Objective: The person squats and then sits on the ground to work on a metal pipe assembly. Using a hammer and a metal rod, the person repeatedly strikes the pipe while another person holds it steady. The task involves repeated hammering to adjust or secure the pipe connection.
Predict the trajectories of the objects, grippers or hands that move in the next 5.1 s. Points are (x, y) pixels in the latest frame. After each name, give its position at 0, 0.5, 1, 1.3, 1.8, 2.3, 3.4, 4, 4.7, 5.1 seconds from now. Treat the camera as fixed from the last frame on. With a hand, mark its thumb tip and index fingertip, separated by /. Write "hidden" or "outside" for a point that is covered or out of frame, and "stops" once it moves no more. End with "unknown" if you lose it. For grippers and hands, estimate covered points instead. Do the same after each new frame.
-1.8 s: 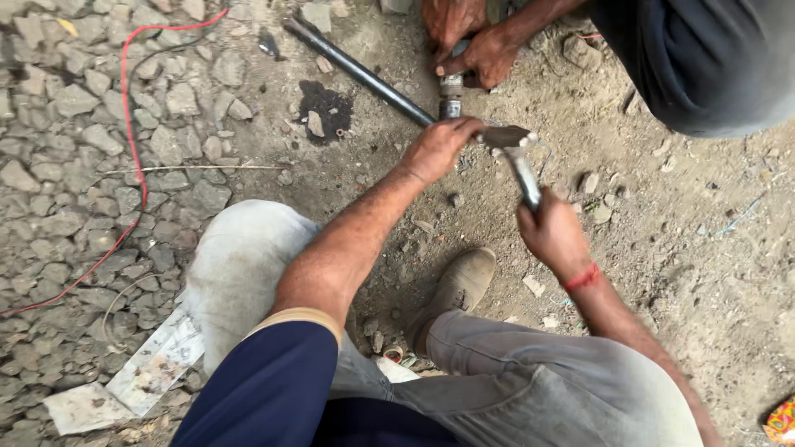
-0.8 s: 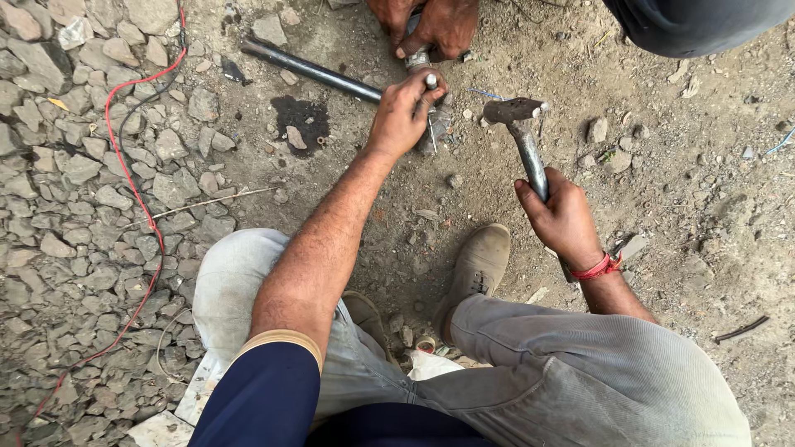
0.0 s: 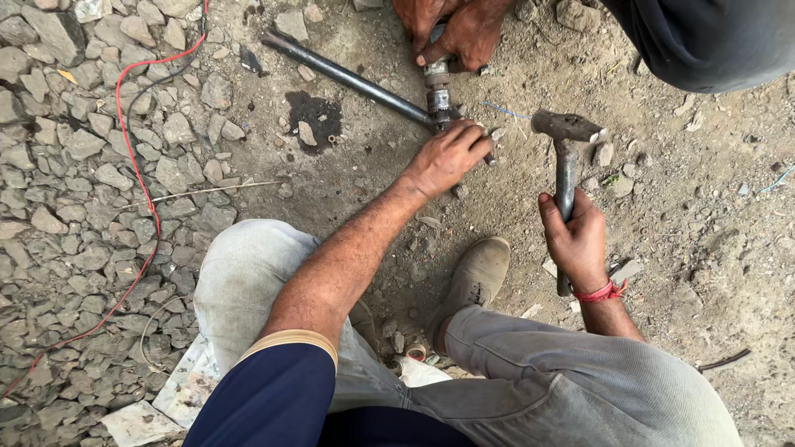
small cross-peen hammer with steel handle: (565, 178) (562, 183) (557, 191) (555, 206) (552, 211) (551, 210) (556, 205) (557, 206) (579, 187) (560, 191)
short metal rod (chisel): (472, 140) (472, 133) (478, 144) (416, 133) (428, 130) (430, 132) (473, 139) stops
left hand: (472, 150)/(485, 142) (464, 145)/(485, 132) (476, 151)/(483, 137) (423, 141)/(423, 143) (445, 138)/(436, 143) (441, 140)/(434, 137) (477, 154)/(492, 141) (476, 149)/(492, 136) (480, 144)/(494, 132) (483, 148)/(495, 137)
right hand: (542, 199)/(553, 214) (538, 205)/(551, 218) (538, 206)/(543, 215) (536, 210)/(540, 214) (534, 214)/(538, 219) (532, 216)/(536, 219) (539, 214)/(539, 218) (540, 215)/(542, 219) (551, 204)/(552, 212) (536, 211)/(540, 221)

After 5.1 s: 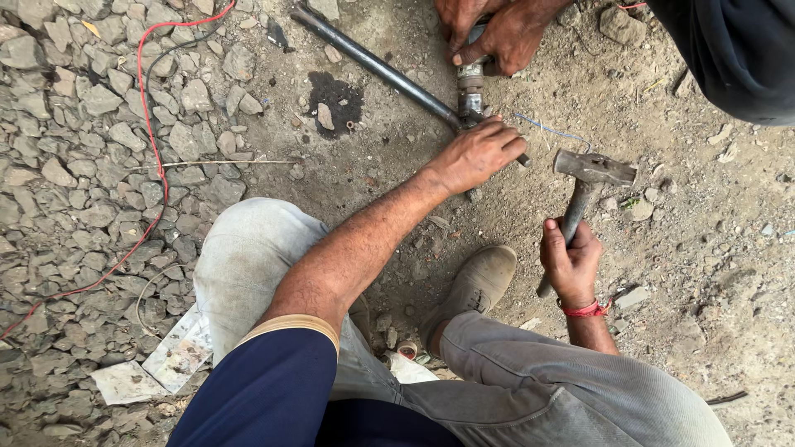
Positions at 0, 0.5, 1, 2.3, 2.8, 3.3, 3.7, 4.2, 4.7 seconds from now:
small cross-peen hammer with steel handle: (576, 207) (564, 207) (552, 195) (598, 212) (595, 213) (608, 219) (559, 202) (570, 202) (600, 207)
left hand: (503, 153)/(517, 143) (508, 151)/(520, 139) (496, 136)/(519, 124) (512, 146)/(524, 139) (507, 145)/(521, 139) (515, 150)/(526, 143) (508, 138)/(529, 125) (509, 143)/(524, 131) (517, 149)/(528, 142)
right hand: (549, 225)/(552, 235) (540, 222)/(543, 232) (542, 217)/(545, 227) (565, 225)/(567, 234) (566, 224)/(567, 229) (575, 227)/(577, 239) (541, 221)/(547, 232) (558, 222)/(563, 221) (575, 223)/(576, 232)

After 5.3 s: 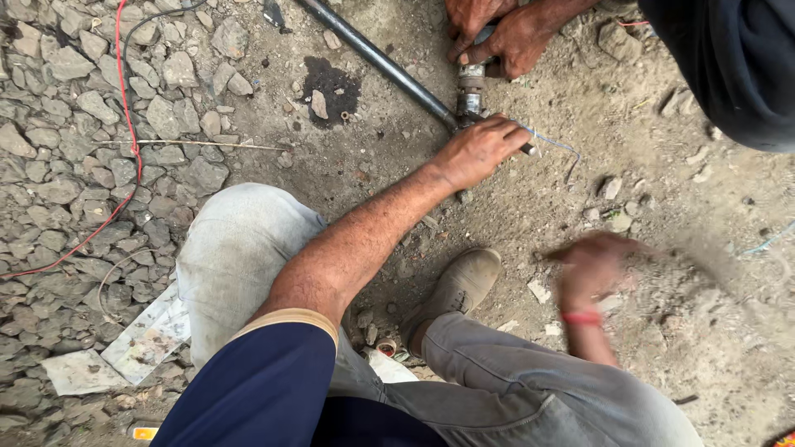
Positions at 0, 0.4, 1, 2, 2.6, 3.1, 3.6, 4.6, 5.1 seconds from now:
small cross-peen hammer with steel handle: (658, 257) (582, 219) (603, 231) (543, 228) stops
short metal rod (chisel): (504, 134) (522, 148) (506, 139) (452, 148) (391, 226) (379, 157) (364, 74) hidden hidden
large hammer with long dark pipe handle: (386, 65) (386, 65) (386, 65) (386, 65) (386, 65) (386, 65) (375, 63) (389, 126) (395, 124)
left hand: (505, 142)/(522, 133) (532, 168)/(544, 163) (511, 154)/(528, 146) (463, 152)/(457, 149) (452, 164)/(435, 161) (427, 205)/(413, 195) (408, 107)/(414, 90) (431, 135)/(429, 108) (490, 181)/(498, 178)
right hand: (612, 219)/(610, 226) (556, 236)/(558, 244) (571, 241)/(569, 245) (525, 234)/(527, 242) stops

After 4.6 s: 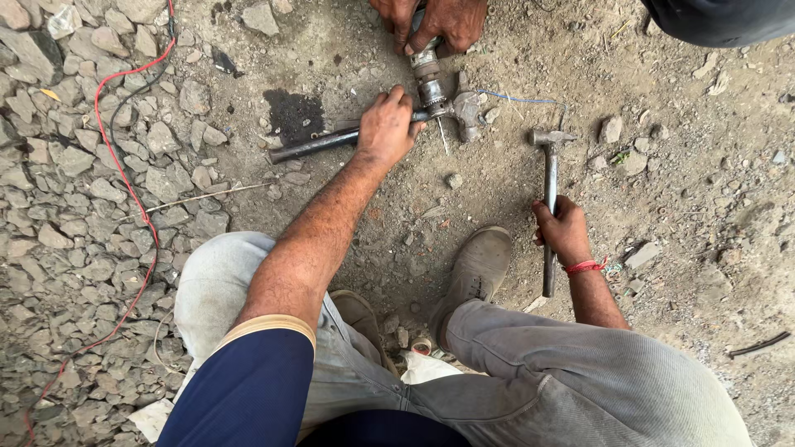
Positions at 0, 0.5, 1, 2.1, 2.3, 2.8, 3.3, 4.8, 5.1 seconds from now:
small cross-peen hammer with steel handle: (550, 194) (553, 190) (557, 188) (603, 176) (688, 189) (703, 275) outside (706, 243) (548, 198)
short metal rod (chisel): hidden hidden (498, 143) (484, 116) (483, 109) (488, 109) (479, 112) (484, 116) (449, 120)
left hand: (415, 128)/(406, 102) (478, 158)/(486, 152) (516, 162)/(515, 148) (478, 122)/(501, 107) (476, 115)/(507, 99) (496, 116)/(508, 112) (481, 116)/(504, 108) (485, 124)/(502, 108) (463, 128)/(475, 115)
right hand: (536, 205)/(541, 210) (538, 201)/(540, 208) (542, 200)/(544, 209) (576, 208)/(571, 199) (644, 219)/(637, 221) (653, 294)/(630, 292) outside (597, 224)/(586, 234) (520, 225)/(519, 233)

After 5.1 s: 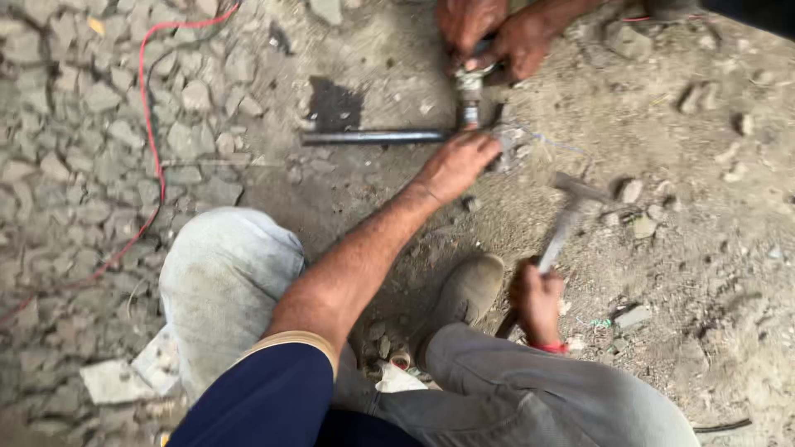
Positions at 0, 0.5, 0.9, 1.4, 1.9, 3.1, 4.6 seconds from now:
small cross-peen hammer with steel handle: (555, 242) (597, 236) (589, 239) (552, 234) (585, 241) (561, 237) (555, 240)
short metal rod (chisel): (478, 147) (511, 157) (506, 150) (507, 150) (503, 162) (454, 206) (443, 190)
left hand: (488, 157)/(503, 148) (517, 169)/(532, 163) (516, 166)/(531, 159) (507, 155)/(526, 148) (512, 174)/(530, 172) (455, 204)/(453, 199) (468, 152)/(469, 145)
right hand: (523, 262)/(520, 269) (550, 255)/(547, 264) (539, 257)/(536, 264) (549, 260)/(540, 265) (544, 259)/(539, 269) (540, 254)/(541, 261) (532, 252)/(532, 255)

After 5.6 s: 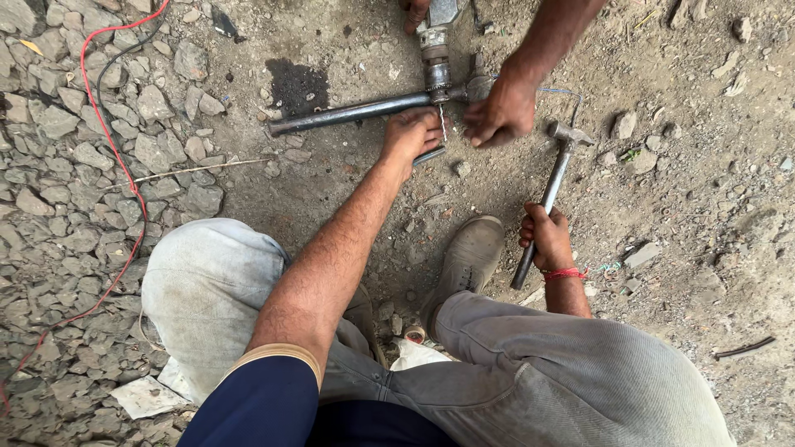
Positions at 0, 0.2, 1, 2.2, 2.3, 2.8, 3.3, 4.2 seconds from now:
left hand: (438, 108)/(442, 105) (438, 96)/(436, 103) (457, 62)/(431, 63) (453, 75)/(434, 66) (452, 74)/(437, 67) (459, 72)/(445, 68) stops
right hand: (531, 208)/(528, 208) (529, 208)/(527, 208) (524, 207)/(524, 210) (508, 169)/(515, 166) (466, 147)/(475, 142) (427, 111)/(446, 115) stops

